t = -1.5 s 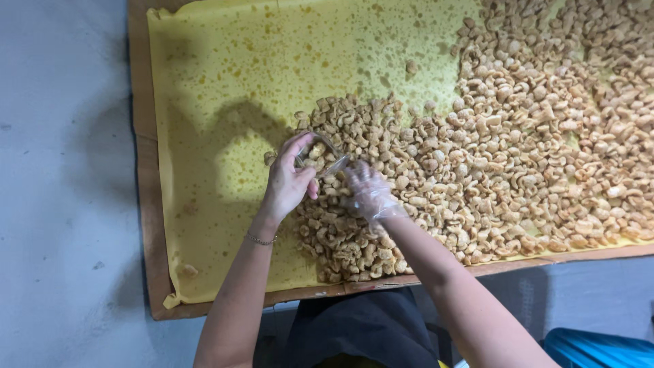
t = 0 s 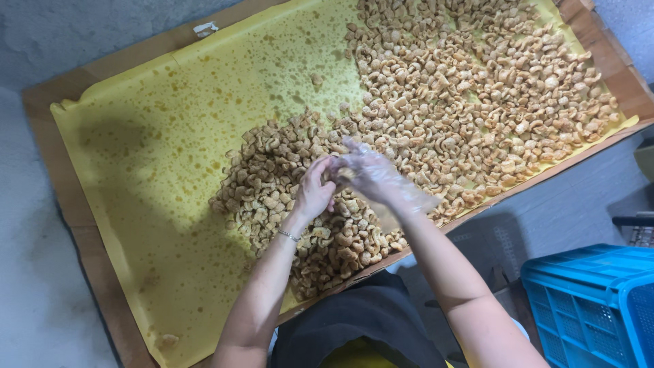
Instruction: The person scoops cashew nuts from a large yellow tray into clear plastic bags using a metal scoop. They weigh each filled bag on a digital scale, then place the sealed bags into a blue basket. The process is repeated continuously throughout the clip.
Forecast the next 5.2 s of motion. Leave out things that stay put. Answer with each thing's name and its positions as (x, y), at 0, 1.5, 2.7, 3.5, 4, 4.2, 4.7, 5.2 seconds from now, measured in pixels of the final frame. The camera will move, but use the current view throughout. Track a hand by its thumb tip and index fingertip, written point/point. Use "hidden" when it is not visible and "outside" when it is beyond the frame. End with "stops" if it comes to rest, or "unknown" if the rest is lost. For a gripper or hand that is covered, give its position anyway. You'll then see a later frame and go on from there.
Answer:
clear plastic pouch of nuts: (339, 176) (332, 169) (280, 194) (278, 185) (284, 170) (280, 165) (274, 174) (301, 180)
left hand: (330, 184)/(330, 159) (320, 177)/(331, 154) (269, 204)/(271, 173) (267, 192)/(270, 164) (272, 179)/(275, 149) (268, 175)/(271, 146) (262, 187)/(265, 156) (287, 193)/(296, 163)
right hand: (339, 177)/(335, 172) (341, 159)/(342, 156) (323, 199)/(316, 191) (333, 196)/(326, 178) (336, 202)/(331, 203) (278, 246)/(269, 235) (319, 196)/(318, 193) (335, 175)/(336, 167)

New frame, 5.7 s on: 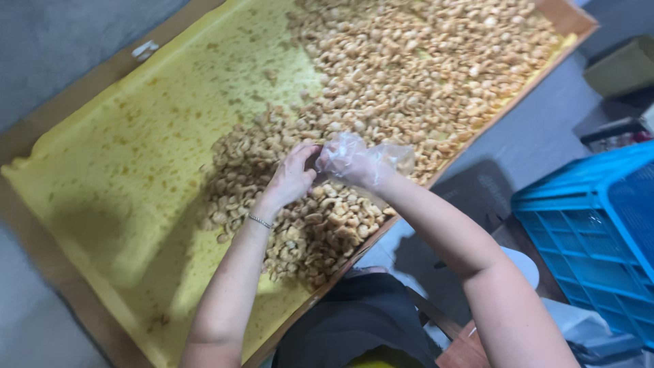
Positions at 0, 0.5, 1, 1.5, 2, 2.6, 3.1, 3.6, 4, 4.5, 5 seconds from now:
clear plastic pouch of nuts: (318, 164) (507, 166) (588, 252) (568, 254) (574, 262) (616, 267) outside outside (445, 30) (315, 69) (233, 60)
left hand: (308, 170)/(316, 149) (493, 163)/(514, 148) (584, 244)/(604, 243) (575, 252)/(579, 250) (558, 260)/(606, 261) (644, 249)/(646, 245) outside (606, 180)/outside (406, 96)/(400, 19) (308, 114)/(292, 60) (269, 116)/(245, 62)
right hand: (324, 167)/(325, 166) (575, 189)/(575, 182) (603, 289)/(610, 284) (588, 297)/(593, 292) (574, 298)/(588, 291) (562, 307)/(570, 302) outside (643, 189)/(630, 153) (455, 110)/(441, 89) (352, 116)/(341, 98) (294, 101)/(274, 88)

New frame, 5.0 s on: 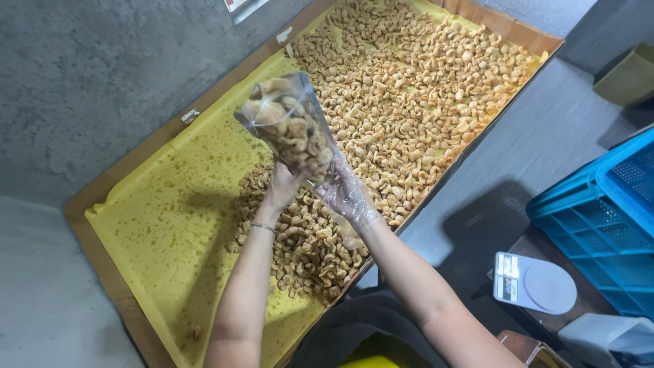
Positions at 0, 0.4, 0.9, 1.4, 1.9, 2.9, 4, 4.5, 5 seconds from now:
clear plastic pouch of nuts: (291, 128) (305, 137) (303, 154) (300, 167) (287, 153) (268, 195) (284, 175) (295, 156) (295, 161)
left hand: (318, 167)/(300, 128) (287, 123)/(274, 128) (270, 125)/(278, 133) (279, 152)/(283, 144) (313, 174)/(303, 156) (283, 211)/(275, 202) (300, 193)/(289, 171) (298, 185)/(266, 137) (271, 155)/(270, 146)
right hand: (337, 156)/(321, 147) (339, 157)/(327, 147) (347, 164)/(331, 161) (345, 177)/(328, 174) (340, 157)/(328, 164) (335, 214)/(335, 214) (333, 127)/(328, 124) (334, 171)/(316, 170) (339, 170)/(323, 168)

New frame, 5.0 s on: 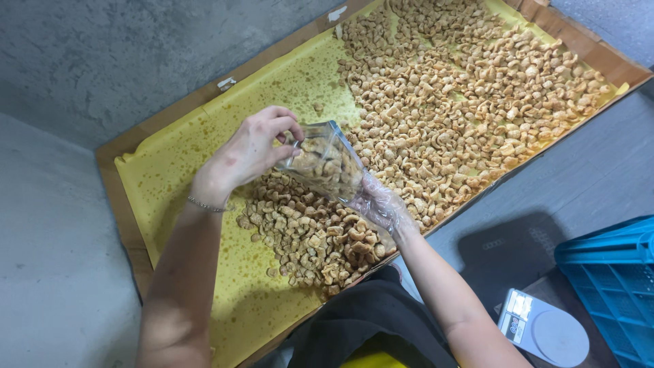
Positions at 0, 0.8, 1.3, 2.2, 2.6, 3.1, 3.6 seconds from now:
clear plastic pouch of nuts: (322, 162) (319, 173) (310, 189) (319, 187) (323, 186) (333, 184) (343, 261)
left hand: (298, 155)/(299, 145) (297, 153)/(296, 156) (293, 177)/(288, 171) (303, 196)/(299, 179) (303, 196)/(299, 182) (318, 173)/(304, 172) (329, 236)/(342, 213)
right hand: (366, 176)/(350, 170) (361, 178)/(347, 168) (351, 199)/(338, 192) (357, 200)/(345, 194) (361, 198)/(345, 189) (380, 194)/(354, 206) (352, 214)/(347, 218)

